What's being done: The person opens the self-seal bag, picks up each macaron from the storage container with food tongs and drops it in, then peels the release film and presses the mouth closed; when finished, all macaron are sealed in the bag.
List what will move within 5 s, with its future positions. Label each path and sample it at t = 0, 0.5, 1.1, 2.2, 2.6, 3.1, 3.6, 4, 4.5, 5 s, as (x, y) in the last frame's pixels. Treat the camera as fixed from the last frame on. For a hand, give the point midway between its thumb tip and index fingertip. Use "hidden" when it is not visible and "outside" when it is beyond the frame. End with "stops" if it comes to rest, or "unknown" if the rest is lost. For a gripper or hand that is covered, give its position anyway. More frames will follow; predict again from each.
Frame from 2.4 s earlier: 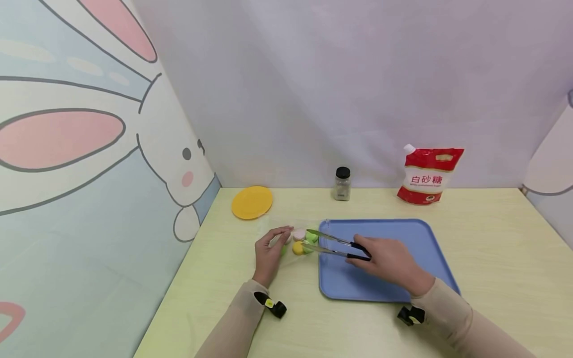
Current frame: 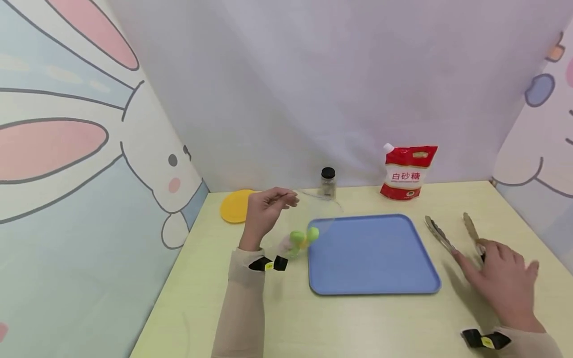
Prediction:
clear self-seal bag with macarons: (307, 223) (325, 220) (347, 217) (352, 241) (347, 244) (343, 246) (341, 247) (341, 247) (345, 240) (345, 239)
green macaron: (297, 238) (317, 235) hidden hidden hidden hidden hidden hidden hidden hidden
left hand: (294, 197) (307, 195) (313, 207) (329, 218) (333, 224) (331, 226) (328, 229) (330, 229) (329, 226) (325, 222)
right hand: (466, 250) (345, 223) (363, 207) (329, 220) (328, 220) (324, 227) (321, 224) (324, 220) (345, 199) (357, 193)

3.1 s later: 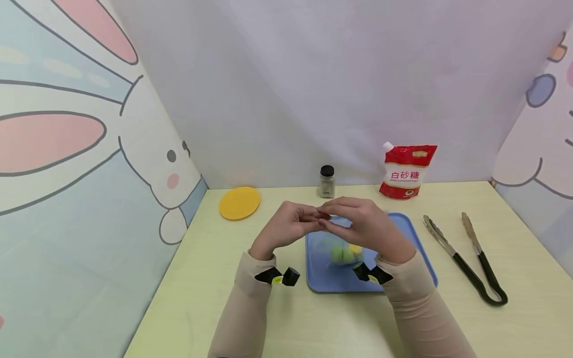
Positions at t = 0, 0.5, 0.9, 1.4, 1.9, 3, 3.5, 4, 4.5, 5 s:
thin release film strip: hidden hidden hidden (339, 203) (345, 198) (392, 189) (402, 195) (399, 211) (393, 228) hidden
left hand: (329, 225) (326, 227) (327, 227) (327, 224) (323, 220) (320, 219) stops
right hand: (322, 225) (319, 222) (322, 218) (343, 197) (356, 192) (419, 179) (443, 188) (420, 208) (416, 222) (370, 215)

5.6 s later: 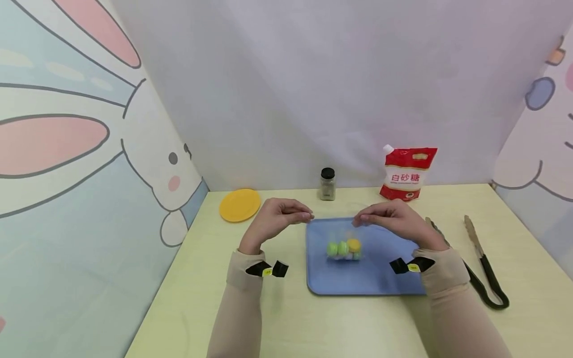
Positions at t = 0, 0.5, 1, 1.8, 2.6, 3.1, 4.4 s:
left hand: (311, 217) (308, 211) (308, 215) (332, 230) (308, 222) (301, 220) unknown
right hand: (363, 221) (369, 211) (370, 209) (349, 233) (376, 223) (371, 220) unknown

